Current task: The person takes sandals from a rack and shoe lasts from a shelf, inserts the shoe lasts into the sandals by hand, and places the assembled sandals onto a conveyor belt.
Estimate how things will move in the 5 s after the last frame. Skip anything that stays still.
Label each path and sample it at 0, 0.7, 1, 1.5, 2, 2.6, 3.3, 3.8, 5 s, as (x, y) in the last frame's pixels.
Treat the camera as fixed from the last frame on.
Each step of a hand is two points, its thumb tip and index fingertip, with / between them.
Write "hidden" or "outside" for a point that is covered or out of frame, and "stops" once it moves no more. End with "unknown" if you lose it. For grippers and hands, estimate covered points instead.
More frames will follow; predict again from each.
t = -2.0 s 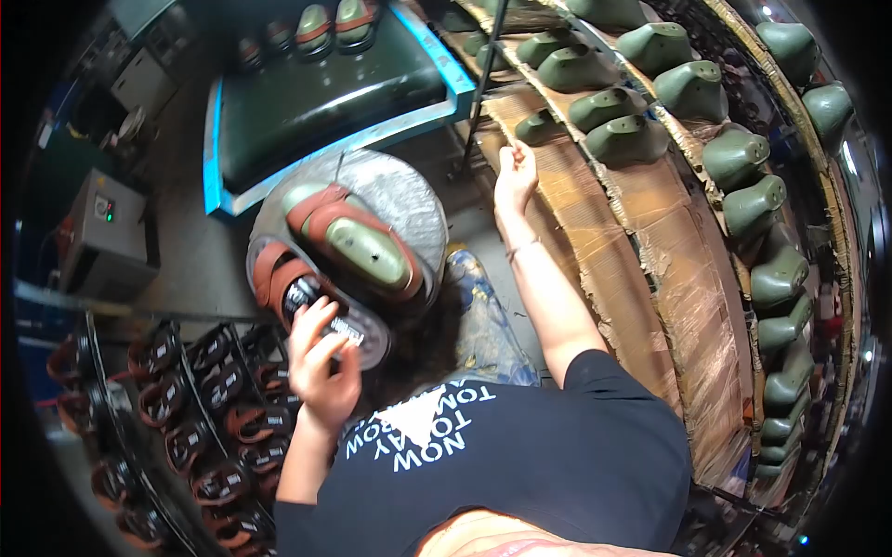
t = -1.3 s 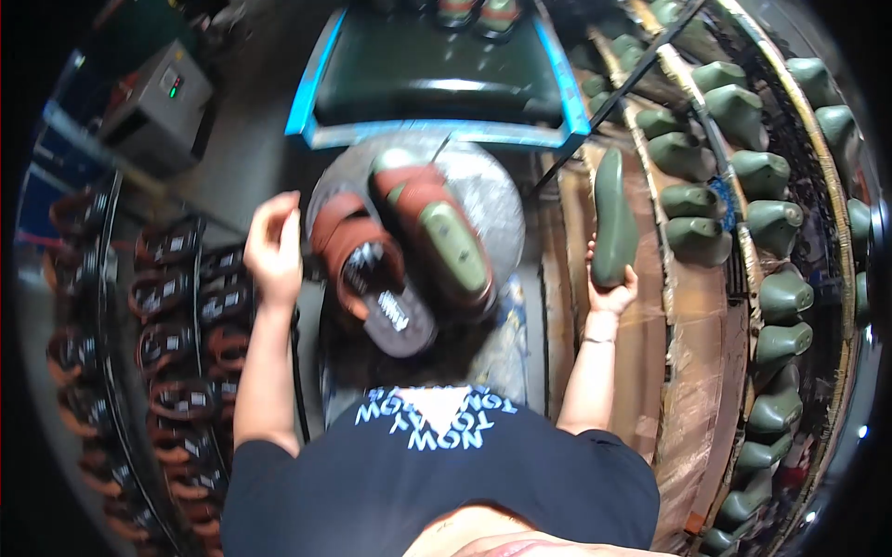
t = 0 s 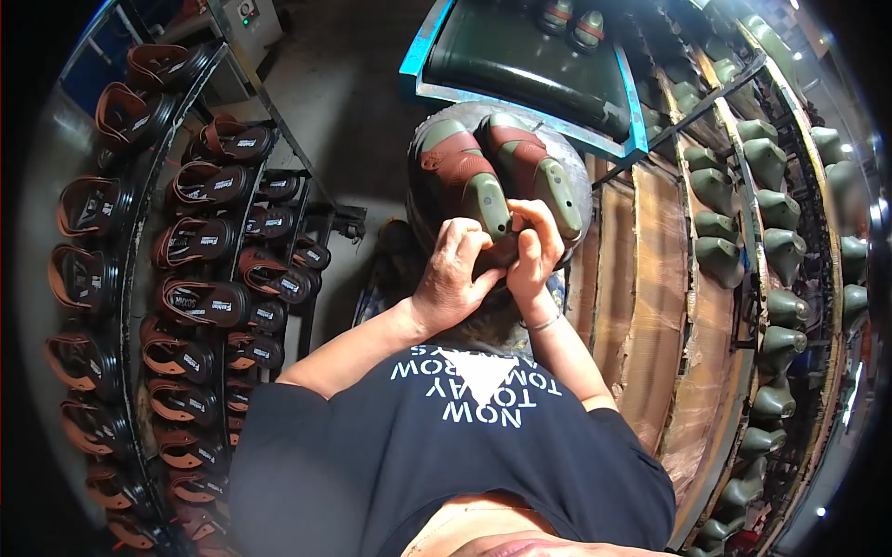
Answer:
brown strap sandal: (454, 177) (494, 102) (486, 35) (486, 12) stops
brown strap sandal: (530, 170) (551, 106) (529, 31) (524, 20) stops
green shoe last: (552, 188) (562, 119) (540, 33) (527, 7) stops
green shoe last: (484, 198) (513, 113) (502, 31) outside stops
brown strap sandal: hidden hidden hidden hidden hidden (251, 33) (466, 171) (477, 179) (489, 201)
brown strap sandal: hidden hidden hidden hidden hidden (335, 89) (540, 200) (550, 199) (542, 178)
green shoe last: hidden hidden hidden hidden hidden hidden hidden (863, 298) (567, 203)
left hand: (497, 275)/(489, 246) (497, 180)/(491, 125) (416, 172)/(406, 123) unknown
right hand: (517, 228)/(510, 206) (512, 153)/(546, 135) (500, 54)/(523, 46) (515, 75)/(516, 70) (559, 122)/(556, 117) (634, 246)/(632, 236) (722, 290)/(726, 286) (856, 277)/(864, 308) (554, 243)/(598, 198)

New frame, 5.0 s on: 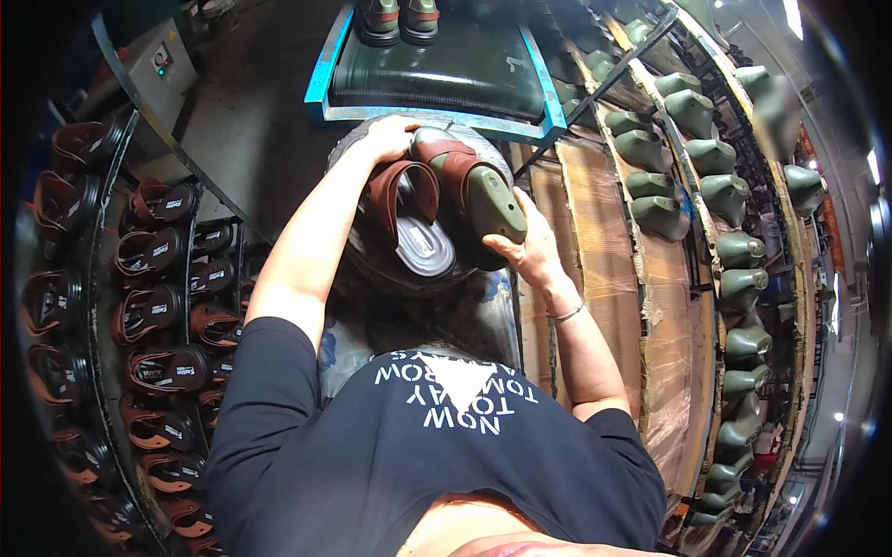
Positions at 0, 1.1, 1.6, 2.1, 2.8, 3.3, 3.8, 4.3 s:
brown strap sandal: (408, 216) (418, 209) (414, 212) (392, 194) (389, 188) (397, 195) (462, 61) (452, 25)
brown strap sandal: (460, 178) (457, 177) (457, 177) (457, 177) (457, 177) (459, 177) (505, 65) (489, 34)
green shoe last: (489, 199) (485, 193) (485, 193) (485, 193) (485, 193) (486, 194) (509, 73) (495, 23)
green shoe last: hidden (813, 198) (825, 209) (493, 276) (415, 211) (422, 215) (473, 64) (460, 14)
left hand: (413, 137)/(420, 126) (471, 254)/(477, 227) (368, 178)/(370, 168) (373, 126)/(369, 122) (434, 277)/(424, 245) (424, 286)/(393, 217) (464, 137)/(462, 97) (78, 136)/(59, 174)
right hand: (483, 243)/(521, 187) (793, 183)/(814, 204) (840, 244)/(835, 225) (547, 297)/(547, 246) (447, 232)/(440, 206) (472, 251)/(482, 239) (461, 96)/(489, 86) (478, 80)/(484, 77)

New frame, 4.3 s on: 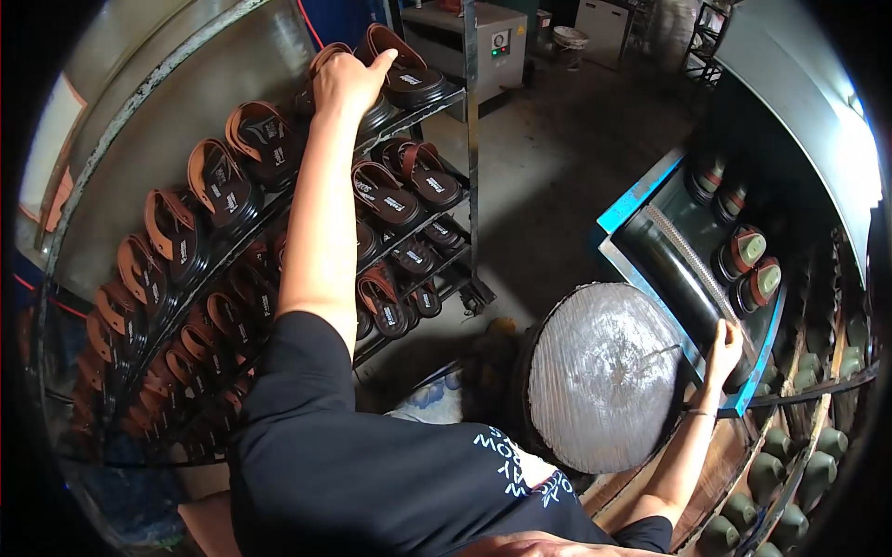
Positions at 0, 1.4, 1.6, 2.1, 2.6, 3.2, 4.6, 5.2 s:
brown strap sandal: (344, 86) (593, 443) (596, 456) (597, 444) (597, 444) (597, 444) (581, 396) (586, 393)
brown strap sandal: (403, 67) (636, 443) (638, 447) (629, 394) (638, 396) (646, 413) (634, 406) (634, 406)
green shoe last: hidden hidden hidden (631, 554) (639, 430) (644, 431) (637, 433) (637, 433)
left hand: (394, 60)/(355, 67) (591, 449)/(614, 423) (581, 447)/(604, 434) (643, 319)/(656, 301) (637, 327)/(652, 325) (610, 471)/(630, 469) (617, 325)/(621, 317) (538, 454)/(553, 444)

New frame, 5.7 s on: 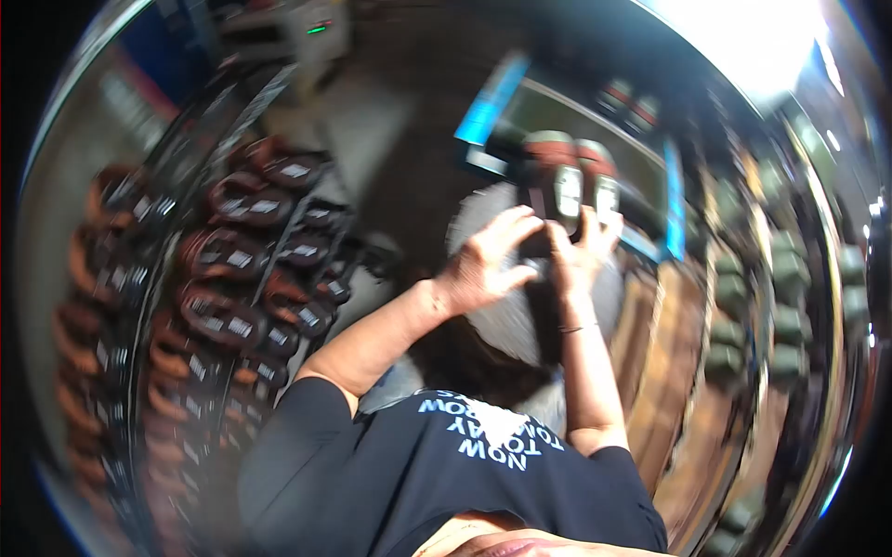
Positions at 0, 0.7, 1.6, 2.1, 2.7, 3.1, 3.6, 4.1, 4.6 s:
brown strap sandal: (553, 174) (544, 90) stops
brown strap sandal: (596, 178) (578, 102) stops
green shoe last: (606, 196) (583, 91) stops
green shoe last: (567, 191) (551, 79) stops
brown strap sandal: (107, 269) (108, 258) (363, 285) (527, 296) (527, 296) (527, 296) (527, 296) (527, 296) (510, 274)
brown strap sandal: (128, 198) (130, 203) (541, 296) (575, 303) (575, 282) (578, 294) (580, 292) (576, 277) (576, 277)
green shoe last: hidden hidden (736, 532) (726, 511) (593, 321) (589, 328) (595, 314) stops
green shoe last: (746, 505) (746, 505) (746, 505) (746, 505) (746, 505) (746, 505) (746, 505) (754, 492) (591, 396)
left hand: (526, 274)/(531, 222) (107, 210)/(103, 237) (529, 283)/(506, 272) (568, 225)/(573, 213) (548, 224)/(561, 220) (597, 333)/(596, 294) (577, 364)/(590, 355) (555, 323)/(565, 317) (520, 201)/(521, 193)
right hand: (549, 229)/(585, 210) (591, 187)/(599, 172) (731, 520)/(737, 542) outside/(709, 543) (577, 348)/(618, 317) (620, 330)/(627, 299) (663, 362)/(657, 357) (756, 495)/(763, 498) (632, 438)/(645, 389)

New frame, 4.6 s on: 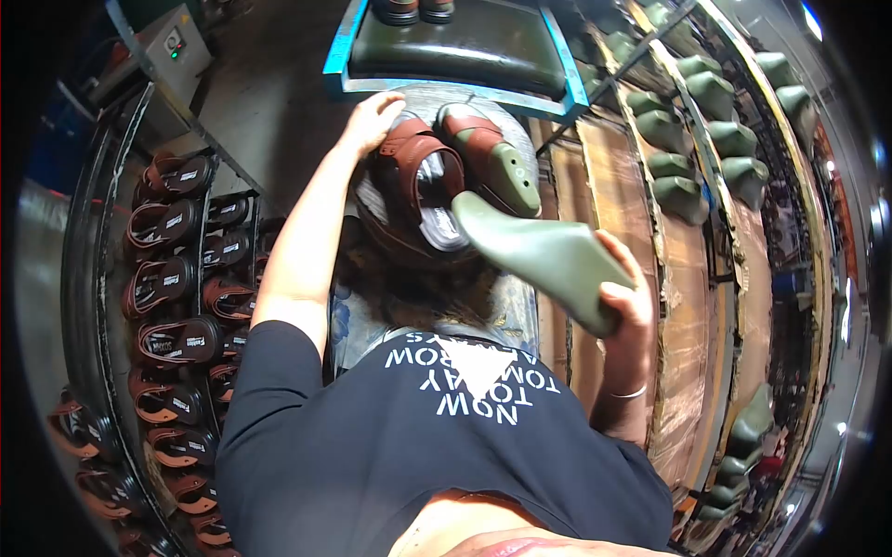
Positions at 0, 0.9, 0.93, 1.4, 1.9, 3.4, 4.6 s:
brown strap sandal: (422, 181) (423, 157) (423, 158) (453, 131) hidden outside outside
brown strap sandal: (485, 156) (485, 156) (485, 156) (506, 131) (489, 10) (498, 10) (498, 10)
green shoe last: (511, 177) (511, 177) (511, 177) (522, 147) (498, 8) (500, 1) (500, 1)
green shoe last: (544, 260) (455, 178) (454, 178) (475, 145) hidden outside outside
brown strap sandal: (111, 494) (111, 494) (111, 494) (111, 494) hidden (365, 141) (425, 151)
brown strap sandal: (84, 429) (84, 429) (84, 429) (84, 429) hidden (408, 160) (461, 148)
green shoe last: (743, 181) (743, 181) (743, 181) (743, 181) hidden (727, 160) (536, 220)
left hand: (401, 104)/(400, 98) (453, 246)/(444, 226) (453, 248)/(445, 230) (462, 192)/(454, 131) (357, 156)/(348, 118) (388, 153)/(374, 157) (417, 105)/(424, 95)
right hand: (608, 289)/(601, 234) (484, 191)/(458, 179) (484, 190)/(458, 182) (475, 182)/(507, 150) (485, 20)/(494, 8) (720, 163)/(747, 180) (567, 249)/(574, 202)

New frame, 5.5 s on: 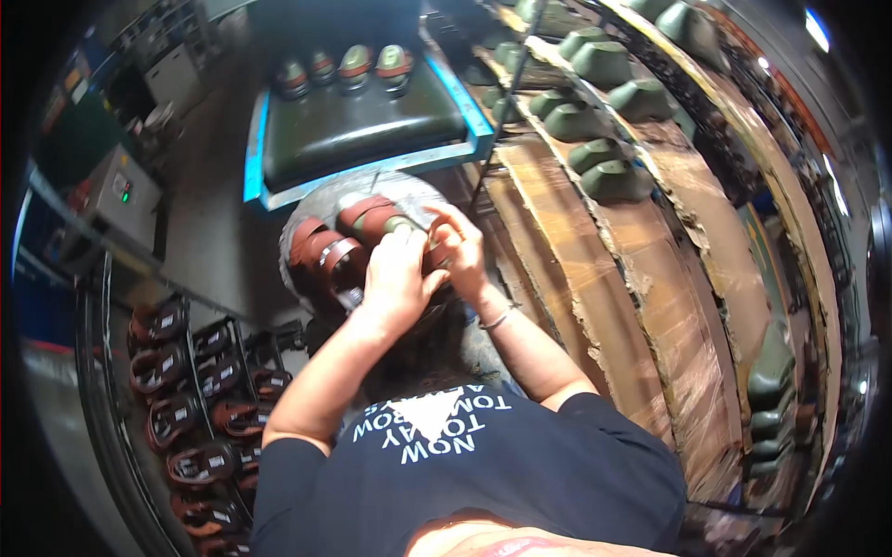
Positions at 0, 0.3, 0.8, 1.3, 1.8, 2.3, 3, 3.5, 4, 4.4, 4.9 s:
brown strap sandal: (329, 262) (329, 262) (329, 262) (356, 265) (332, 267) (322, 273) (290, 120) (288, 115) (288, 115) hidden hidden
brown strap sandal: (383, 230) (392, 236) (384, 229) (384, 229) (384, 229) (384, 229) (306, 107) (323, 104) (323, 104) hidden hidden
green shoe last: (404, 234) (413, 241) (407, 240) (407, 240) (407, 240) (407, 240) (314, 103) (316, 93) (316, 93) hidden hidden
green shoe last: (640, 99) (640, 99) (649, 93) (443, 307) (338, 277) (338, 289) (294, 118) (282, 104) (282, 104) hidden hidden
left hand: (439, 272)/(423, 245) (437, 294)/(439, 272) (325, 290)/(324, 280) (301, 212)/(293, 201) (311, 262)/(301, 243) (372, 336)/(342, 310) (241, 339)/(214, 317) unknown
right hand: (441, 228)/(427, 213) (517, 167)/(516, 181) (654, 89)/(650, 90) (509, 304)/(496, 254) (348, 294)/(349, 251) (381, 297)/(379, 283) (296, 142)/(307, 121) (334, 144)/(335, 135) (500, 193)/(496, 181) (754, 368)/(764, 365) (762, 389)/(787, 388)

